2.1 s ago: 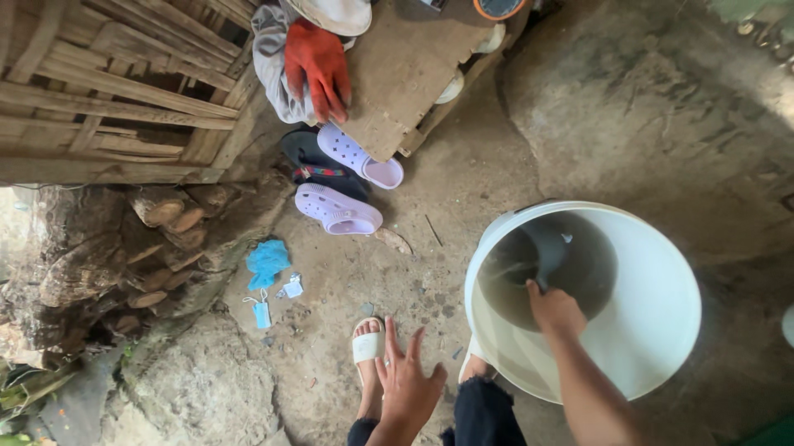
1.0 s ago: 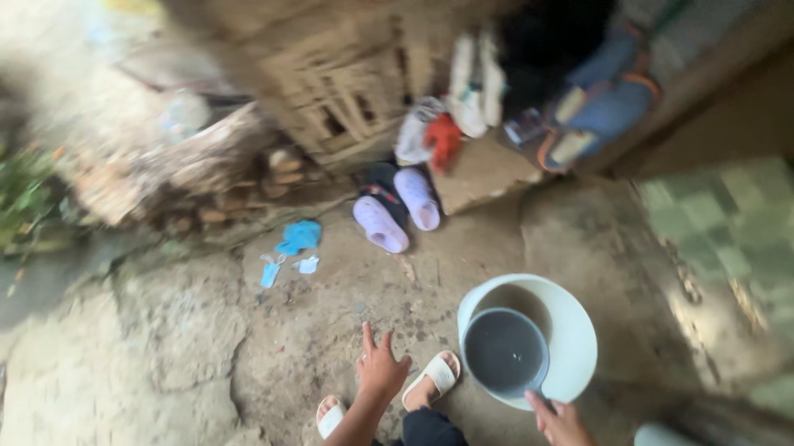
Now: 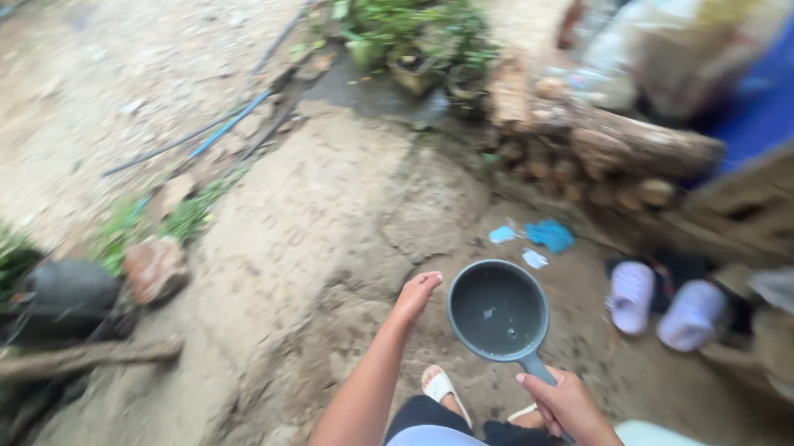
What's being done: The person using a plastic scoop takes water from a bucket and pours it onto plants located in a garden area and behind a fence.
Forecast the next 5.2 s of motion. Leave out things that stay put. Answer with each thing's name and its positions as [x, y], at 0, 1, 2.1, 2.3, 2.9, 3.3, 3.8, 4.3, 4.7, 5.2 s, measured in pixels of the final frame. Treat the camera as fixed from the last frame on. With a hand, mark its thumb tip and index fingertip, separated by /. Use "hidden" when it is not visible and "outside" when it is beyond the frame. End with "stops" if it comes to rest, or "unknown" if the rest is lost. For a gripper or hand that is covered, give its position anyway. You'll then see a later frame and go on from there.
gray plastic scoop: [499, 312] [223, 176] [15, 125] outside outside outside outside outside outside outside
left hand: [437, 282]/[437, 277] [175, 187]/[191, 188] [5, 140]/[14, 150] outside outside outside outside outside outside outside
right hand: [523, 378]/[541, 397] [268, 183]/[282, 180] [29, 112]/[50, 110] [2, 83]/[22, 79] outside outside outside outside outside outside

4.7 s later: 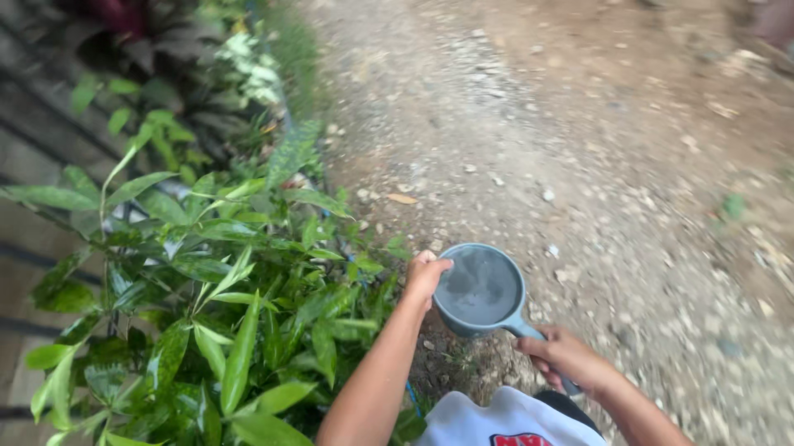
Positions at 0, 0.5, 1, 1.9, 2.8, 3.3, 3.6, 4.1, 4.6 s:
gray plastic scoop: [479, 291] [423, 191] [372, 146] [224, 96] [151, 56] [132, 61] [122, 67] [109, 91] [101, 109]
left hand: [450, 261]/[437, 268] [393, 189]/[386, 197] [340, 160]/[337, 169] [193, 167]/[207, 170] [165, 184]/[170, 185] [161, 198]/[165, 198] [160, 203]/[164, 205] [134, 226]/[145, 220] [146, 271]/[155, 265]
right hand: [519, 345]/[527, 354] [469, 204]/[477, 209] [418, 131]/[418, 139] [274, 93]/[278, 91] [191, 48]/[193, 45] [173, 57]/[176, 55] [164, 64]/[168, 60] [154, 89]/[159, 90] [150, 107]/[155, 106]

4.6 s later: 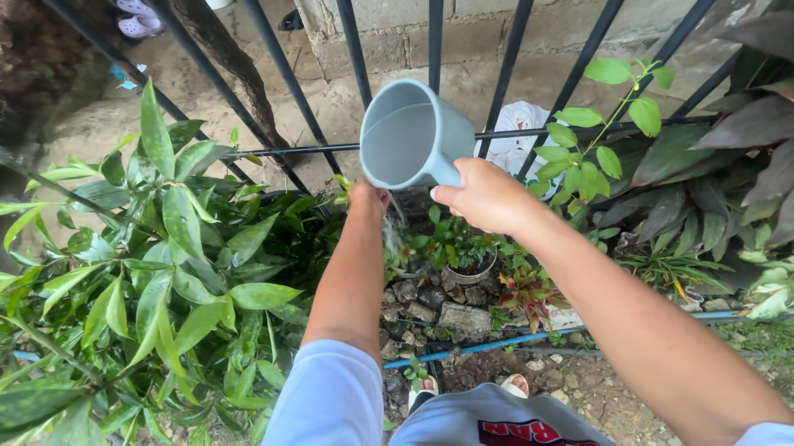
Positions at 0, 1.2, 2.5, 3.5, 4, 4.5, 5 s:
gray plastic scoop: [416, 138] [523, 135] [436, 133] [465, 161] [632, 195] [715, 214] [726, 204]
left hand: [366, 170]/[372, 177] [465, 173]/[469, 176] [394, 165]/[399, 170] [417, 181]/[411, 188] [535, 218]/[539, 221] [547, 241]/[551, 241] [560, 233]/[559, 236]
right hand: [435, 194]/[451, 198] [539, 200]/[555, 204] [450, 194]/[468, 190] [494, 219]/[503, 229] [660, 269]/[670, 263] [744, 290]/[759, 284] [762, 277]/[768, 267]

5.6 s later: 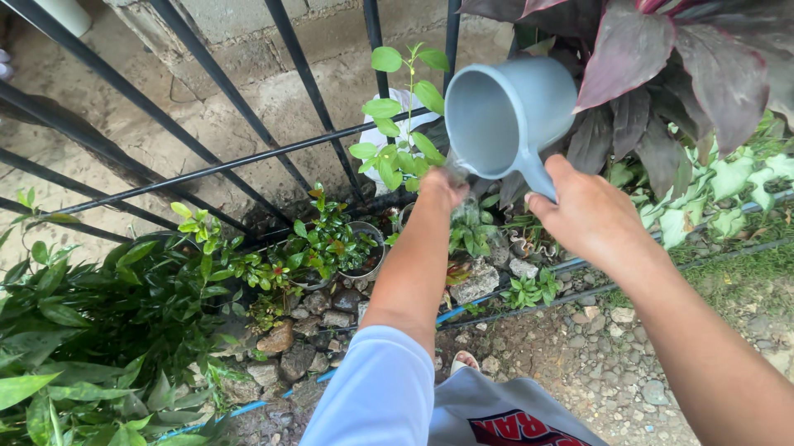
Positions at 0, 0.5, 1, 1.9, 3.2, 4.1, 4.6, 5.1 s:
gray plastic scoop: [506, 120] [485, 138] [473, 164] [425, 193] [363, 237] outside outside outside
left hand: [446, 171]/[453, 170] [457, 166]/[465, 171] [421, 210]/[435, 212] [405, 225]/[410, 228] [343, 276]/[308, 278] outside outside outside
right hand: [530, 198]/[556, 185] [517, 207]/[532, 196] [517, 247]/[531, 226] [466, 264]/[475, 248] [401, 286]/[412, 284] outside outside outside

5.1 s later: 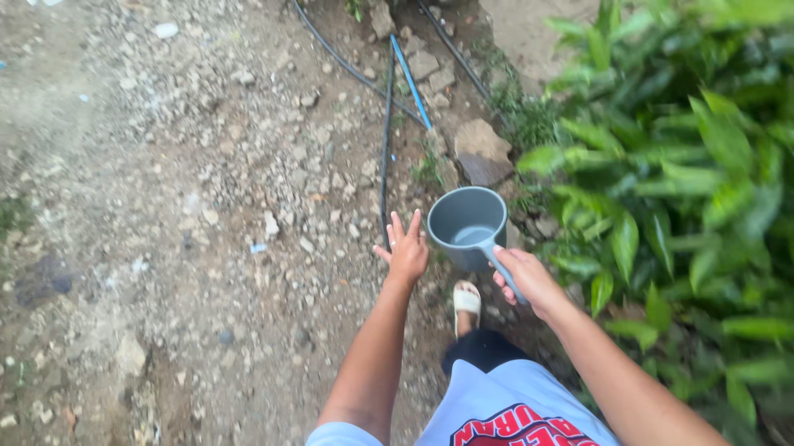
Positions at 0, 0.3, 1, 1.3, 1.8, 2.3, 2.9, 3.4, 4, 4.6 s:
gray plastic scoop: [469, 228] [449, 145] [438, 22] outside outside outside outside outside outside outside
left hand: [425, 237]/[417, 211] [413, 151]/[396, 143] [425, 37]/[412, 38] outside outside outside outside outside outside outside
right hand: [497, 250]/[493, 266] [474, 163]/[470, 183] [457, 35]/[450, 56] outside outside outside outside outside outside outside

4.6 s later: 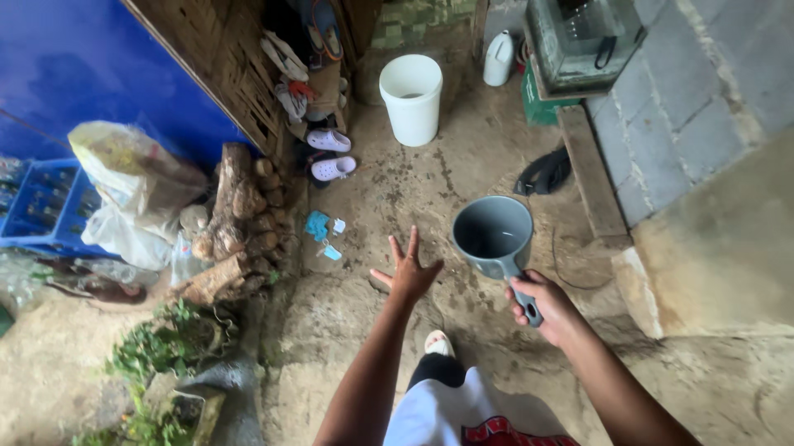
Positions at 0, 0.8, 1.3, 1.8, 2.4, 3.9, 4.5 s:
gray plastic scoop: [494, 237] [462, 130] [476, 91] [427, 39] [420, 28] [410, 103] [402, 91]
left hand: [446, 264]/[414, 229] [437, 159]/[422, 137] [435, 110]/[416, 93] [397, 64]/[385, 53] [394, 48]/[383, 44] [397, 86]/[384, 71] [397, 91]/[385, 72]
right hand: [515, 282]/[514, 283] [481, 151]/[478, 162] [494, 103]/[488, 115] [441, 47]/[437, 58] [429, 39]/[427, 44] [410, 113]/[413, 117] [415, 94]/[417, 98]

